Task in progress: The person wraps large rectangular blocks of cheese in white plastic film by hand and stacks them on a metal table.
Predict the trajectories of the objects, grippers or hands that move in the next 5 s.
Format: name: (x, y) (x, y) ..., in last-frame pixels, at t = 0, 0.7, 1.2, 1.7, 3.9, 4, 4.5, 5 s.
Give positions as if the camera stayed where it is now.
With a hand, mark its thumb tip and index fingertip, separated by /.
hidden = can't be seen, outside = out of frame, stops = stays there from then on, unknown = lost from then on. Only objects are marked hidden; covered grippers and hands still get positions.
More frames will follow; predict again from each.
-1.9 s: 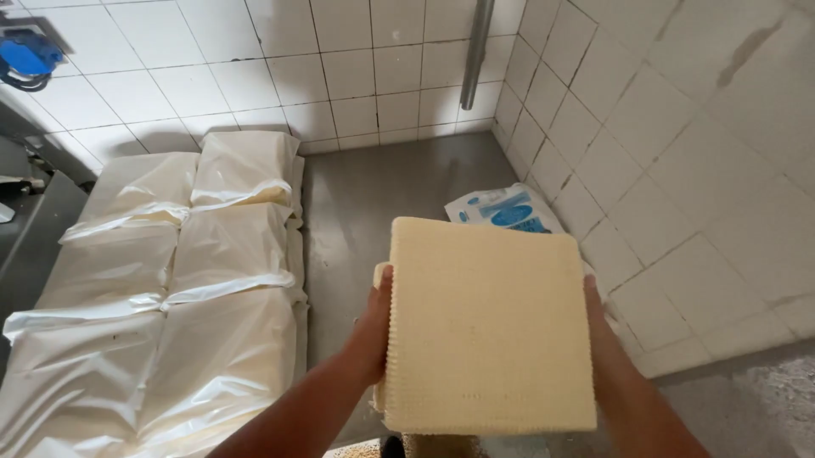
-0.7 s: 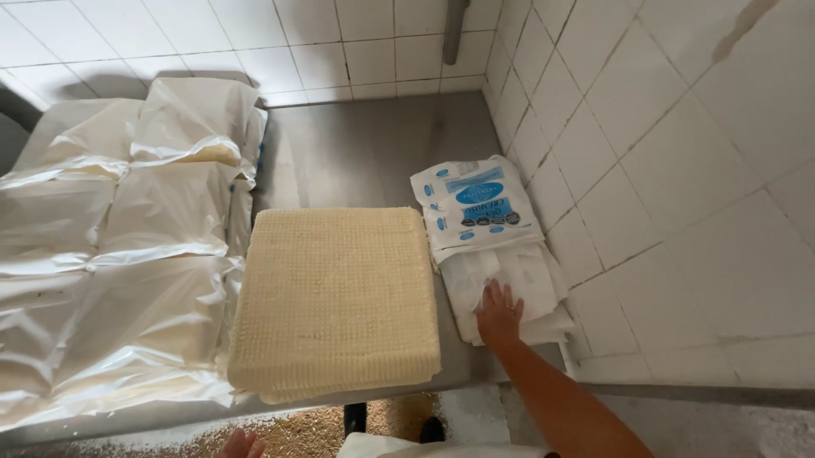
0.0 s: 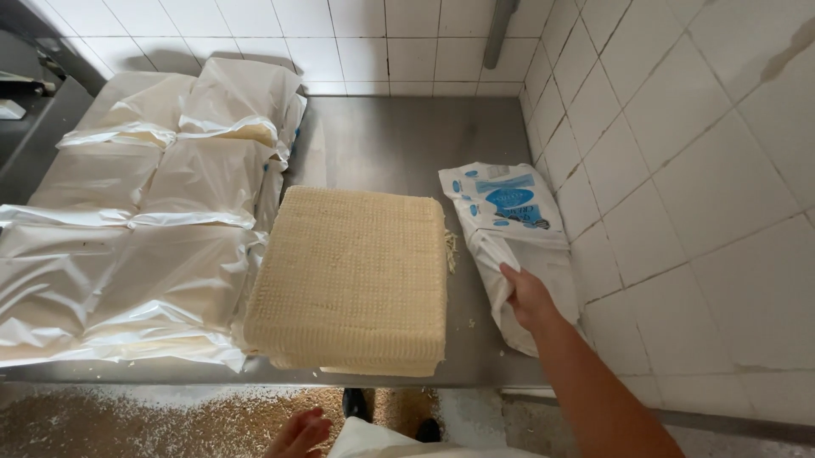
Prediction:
pale yellow cheese block: (354, 274) (354, 274) (354, 274) (354, 274) (384, 318) (394, 319) (365, 225) (359, 239)
white plastic bag with blue print: (525, 282) (522, 371) (461, 429) (467, 399) hidden (233, 358) (142, 297) (150, 279)
left hand: (319, 425)/(323, 415) (434, 403)/(436, 398) (438, 444)/(442, 451) (439, 423)/(424, 434) unknown
right hand: (499, 267)/(497, 270) (595, 341)/(516, 321) (468, 420)/(478, 415) (501, 389)/(510, 365) (448, 316)/(458, 294) (469, 305)/(467, 294) (424, 261)/(444, 200) (429, 262)/(453, 190)

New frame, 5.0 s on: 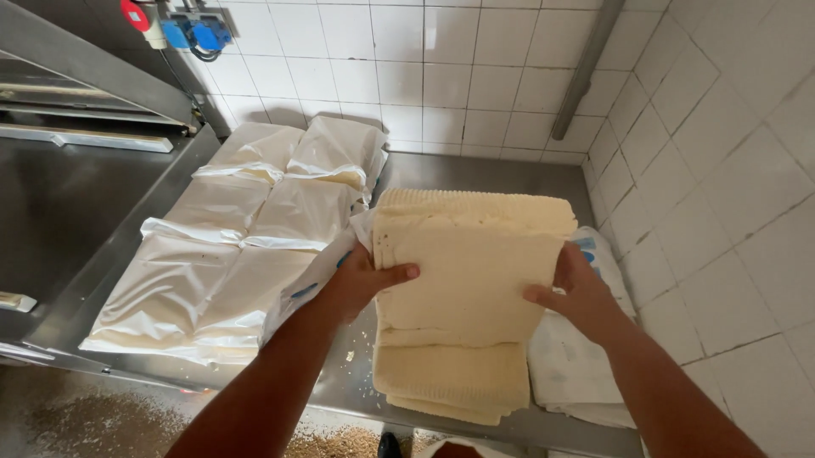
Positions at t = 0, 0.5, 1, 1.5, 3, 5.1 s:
pale yellow cheese block: (466, 270) (473, 273) (476, 283) (476, 284) (472, 279) (261, 298)
white plastic bag with blue print: (312, 280) (330, 230) (375, 185) (497, 174) (477, 266) (259, 302)
left hand: (423, 273)/(411, 226) (405, 193)/(423, 196) (434, 245)/(440, 195) (427, 242)/(392, 216) (431, 301)/(379, 238) (203, 324)/(210, 315)
right hand: (526, 298)/(548, 236) (547, 212)/(544, 209) (440, 208)/(420, 169) (570, 147)/(584, 144) (506, 304)/(529, 279) unknown

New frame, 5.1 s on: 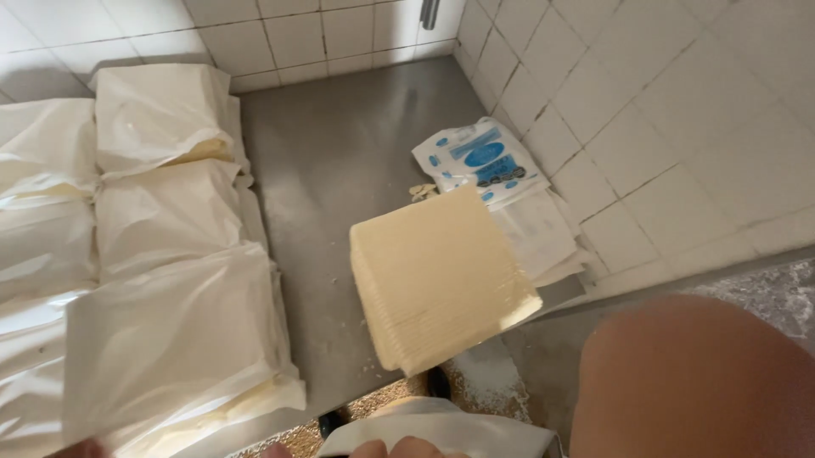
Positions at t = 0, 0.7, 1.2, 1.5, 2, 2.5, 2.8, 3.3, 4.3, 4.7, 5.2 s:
white plastic bag with blue print: (535, 235) (535, 235) (538, 236) (515, 239) (521, 237) (532, 230) (538, 220) (574, 231) (618, 316) (604, 307) (588, 328)

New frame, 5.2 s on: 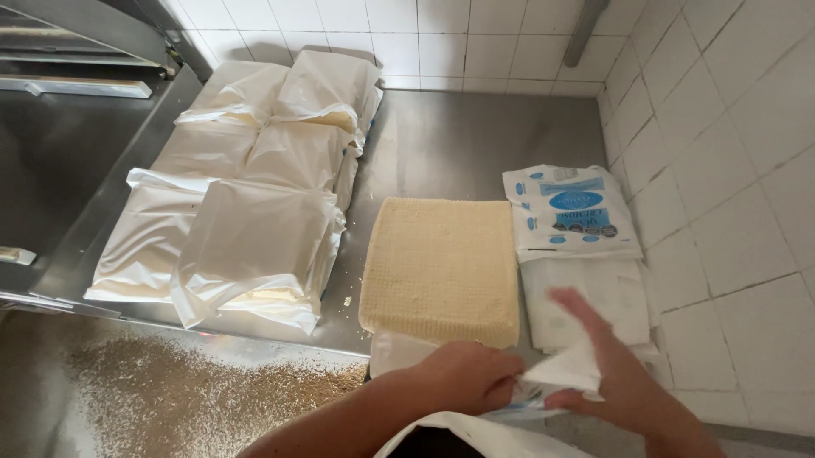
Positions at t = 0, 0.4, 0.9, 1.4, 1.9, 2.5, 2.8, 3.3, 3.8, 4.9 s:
pale yellow cheese block: (442, 267) (442, 267) (442, 267) (442, 267) (446, 270) (445, 267) (438, 269) (454, 240) (459, 238) (469, 267)
white plastic bag with blue print: (541, 379) (529, 382) (557, 346) (454, 360) (270, 253) (272, 244) (300, 232) (323, 196) (382, 179) (507, 194)
left hand: (504, 376)/(510, 369) (491, 382)/(470, 381) (461, 363)/(452, 346) (340, 366)/(349, 357) (299, 330)/(275, 304) (351, 330)/(373, 301) (375, 325)/(386, 297) (405, 256)/(392, 199) (422, 191)/(427, 170) (391, 245)/(390, 204)
right hand: (547, 380)/(558, 305) (567, 381)/(551, 355) (643, 346)/(643, 334) (590, 326)/(577, 303) (484, 344)/(501, 272) (502, 330)/(518, 283) (487, 313)/(486, 279) (535, 281)/(542, 217) (527, 199)/(527, 145) (582, 304)/(594, 258)

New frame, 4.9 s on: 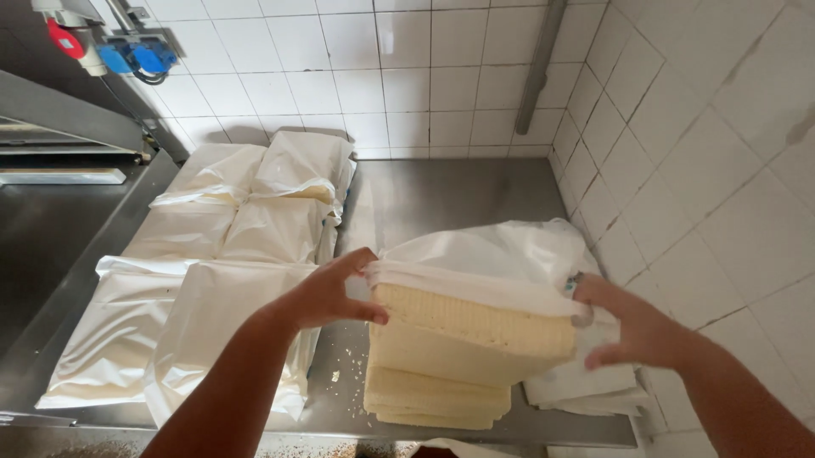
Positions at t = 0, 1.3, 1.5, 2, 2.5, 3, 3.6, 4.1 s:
pale yellow cheese block: (465, 333) (467, 333) (472, 327) (315, 271) (268, 219) stops
white plastic bag with blue print: (490, 261) (470, 326) (475, 320) (315, 269) (267, 218) stops
white plastic bag with blue print: (579, 379) (579, 379) (579, 379) (579, 379) (579, 379) (579, 379) (579, 379) (567, 335)
left hand: (386, 318)/(381, 277) (416, 356)/(376, 304) (410, 361)/(383, 304) (276, 287)/(289, 288) (246, 238)/(231, 240) (227, 271)/(214, 246) (297, 379)/(277, 348) (340, 425)/(321, 393)
right hand: (572, 356)/(574, 310) (504, 378)/(525, 334) (494, 368)/(528, 319) (375, 280)/(402, 277) (310, 235)/(327, 234) (449, 246)/(454, 238) (536, 363)/(546, 347) (526, 347)/(542, 361)

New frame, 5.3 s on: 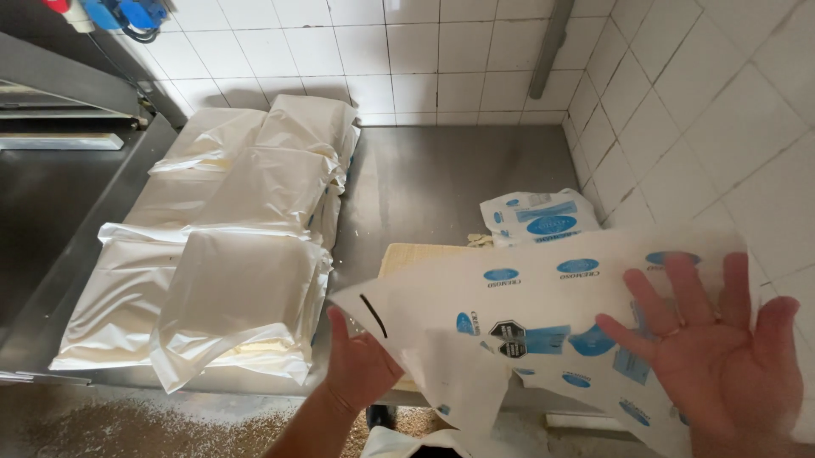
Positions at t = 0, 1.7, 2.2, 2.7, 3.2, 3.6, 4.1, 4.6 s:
pale yellow cheese block: (414, 257) (414, 257) (414, 257) (433, 277) (417, 268) (422, 281) (437, 248) (409, 239)
white plastic bag with blue print: (548, 324) (230, 253) (259, 348) (314, 352) (323, 325) (333, 294) (349, 286) (350, 238)
left hand: (356, 320)/(412, 318) (276, 377)/(281, 370) (337, 360)/(343, 340) (406, 429)/(392, 393) (406, 372)/(393, 340) (405, 378)/(381, 338) (408, 253)/(400, 239) (415, 275)/(411, 242)
right hand: (775, 294)/(708, 255) (476, 355)/(471, 314) (511, 283)/(514, 277) (511, 343)/(520, 344) (504, 325)/(514, 325) (544, 344)/(551, 342) (528, 235)/(541, 262) (479, 219)/(474, 185)

